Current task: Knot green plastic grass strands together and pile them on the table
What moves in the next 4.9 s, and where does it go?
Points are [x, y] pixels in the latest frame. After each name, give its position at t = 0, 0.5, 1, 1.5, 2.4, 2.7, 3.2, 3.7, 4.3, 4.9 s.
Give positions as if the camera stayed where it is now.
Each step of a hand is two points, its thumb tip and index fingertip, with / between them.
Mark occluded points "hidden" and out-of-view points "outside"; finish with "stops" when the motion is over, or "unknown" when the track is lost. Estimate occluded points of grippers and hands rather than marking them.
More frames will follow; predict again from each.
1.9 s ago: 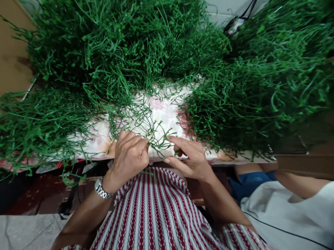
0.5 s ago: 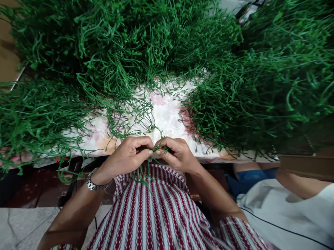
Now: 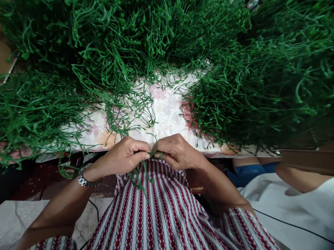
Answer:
green plastic grass sprig: [151, 156] [151, 166] [147, 169] [112, 158] [155, 137] [149, 139] [141, 150] [157, 135] [161, 138] [164, 140]
left hand: [148, 154]/[143, 163] [144, 165]/[134, 174] [142, 166]/[131, 178] [123, 152]/[117, 162] [151, 131]/[152, 136] [150, 126]/[146, 133] [128, 116]/[125, 128] [156, 125]/[153, 131] [163, 126]/[159, 134] [164, 124]/[163, 130]
right hand: [159, 153]/[158, 157] [167, 161]/[164, 169] [164, 165]/[166, 175] [175, 155]/[177, 162] [152, 137]/[152, 133] [153, 139]/[153, 145] [155, 153]/[153, 159] [161, 138]/[159, 139] [161, 142]/[162, 142] [157, 145]/[160, 126]

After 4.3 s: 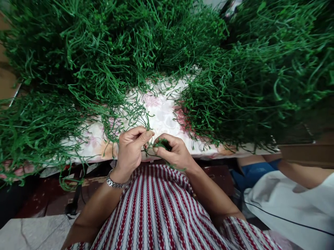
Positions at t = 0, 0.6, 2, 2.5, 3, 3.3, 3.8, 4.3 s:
green plastic grass sprig: [153, 144] [156, 145] [111, 133] hidden hidden hidden hidden hidden
green plastic grass sprig: [135, 114] [135, 114] [135, 114] [135, 114] [135, 114] [137, 115] [136, 119] [142, 132]
left hand: [153, 132]/[150, 140] [155, 130]/[154, 136] [110, 111]/[116, 122] unknown
right hand: [154, 148]/[156, 148] [151, 151]/[152, 132] [189, 141]/[184, 144] unknown

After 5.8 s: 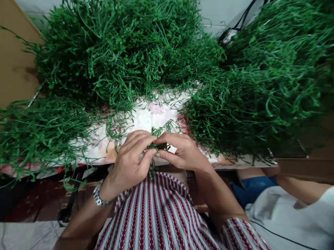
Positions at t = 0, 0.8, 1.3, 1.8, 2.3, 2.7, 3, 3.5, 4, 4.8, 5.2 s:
green plastic grass sprig: [158, 142] [148, 150] [147, 156] [151, 158] [150, 155] [151, 157] [153, 152] [135, 155] [150, 147] [152, 152] [152, 156]
left hand: [150, 150]/[158, 141] [144, 148]/[146, 147] [146, 152]/[147, 155] [150, 159]/[148, 165] [144, 150]/[146, 153] [147, 153]/[149, 156] [149, 158]/[149, 162] [129, 169]/[135, 178] [146, 141]/[150, 137] [149, 155]/[152, 155] [151, 159]/[149, 164]
right hand: [157, 153]/[155, 147] [153, 149]/[152, 147] [149, 156]/[148, 151] [153, 155]/[155, 158] [151, 157]/[149, 147] [150, 155]/[146, 149] [156, 154]/[151, 153] [175, 173]/[176, 177] [148, 154]/[149, 140] [156, 154]/[154, 153] [154, 160]/[155, 158]

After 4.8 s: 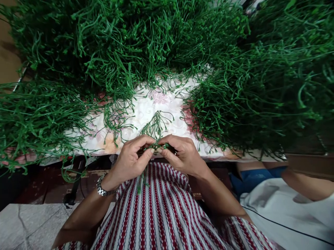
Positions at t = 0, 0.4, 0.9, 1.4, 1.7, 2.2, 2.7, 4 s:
green plastic grass sprig: [156, 146] [155, 150] [157, 163] [156, 167] [156, 157] [153, 141] [151, 143] [154, 141]
left hand: [152, 148]/[155, 148] [154, 153]/[152, 159] [159, 168]/[151, 173] [149, 172]/[140, 182] [148, 152]/[144, 161] [152, 135]/[149, 136] [153, 131]/[149, 134] [146, 119]/[143, 124]
right hand: [160, 148]/[158, 147] [157, 155]/[159, 152] [160, 170]/[171, 170] [161, 178]/[175, 179] [177, 162]/[180, 164] [152, 144]/[151, 138] [152, 144]/[149, 141] [162, 145]/[163, 148]

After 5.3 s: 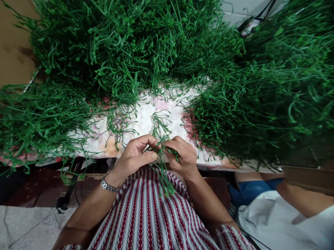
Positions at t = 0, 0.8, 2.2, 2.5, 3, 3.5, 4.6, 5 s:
green plastic grass sprig: [162, 151] [162, 148] [170, 188] [172, 190] [163, 169] [168, 178] [155, 151] [164, 151]
left hand: [157, 153]/[157, 149] [159, 150]/[155, 154] [151, 180]/[149, 194] [151, 181]/[148, 196] [157, 165]/[161, 172] [155, 168]/[155, 181] [155, 149]/[156, 153] [159, 146]/[163, 147]
right hand: [164, 148]/[160, 145] [158, 157]/[158, 145] [179, 187]/[191, 194] [181, 190]/[193, 199] [165, 179]/[172, 178] [177, 188]/[177, 188] [186, 159]/[177, 152] [160, 152]/[155, 141]

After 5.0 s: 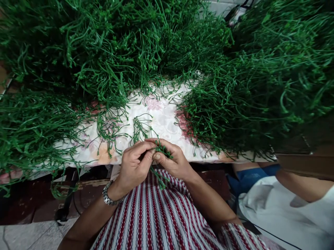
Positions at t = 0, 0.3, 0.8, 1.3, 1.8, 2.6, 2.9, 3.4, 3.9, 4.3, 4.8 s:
green plastic grass sprig: [158, 153] [158, 155] [160, 166] [161, 172] [141, 178] [153, 148] [158, 148] [152, 148] [149, 156] [150, 146] [152, 145]
left hand: [151, 149]/[156, 150] [149, 154]/[155, 156] [144, 164]/[144, 176] [146, 168]/[145, 179] [134, 171]/[137, 184] [150, 140]/[148, 145] [150, 139]/[156, 141] [149, 135]/[147, 136] [148, 136]/[143, 138] [140, 125]/[133, 129] [142, 125]/[139, 129]
right hand: [153, 156]/[148, 143] [155, 157]/[156, 158] [168, 165]/[162, 167] [170, 171]/[161, 171] [176, 185]/[186, 187] [153, 145]/[152, 144] [151, 150]/[152, 145] [149, 153]/[147, 154] [144, 162]/[151, 165] [173, 156]/[173, 158] [149, 149]/[148, 142]

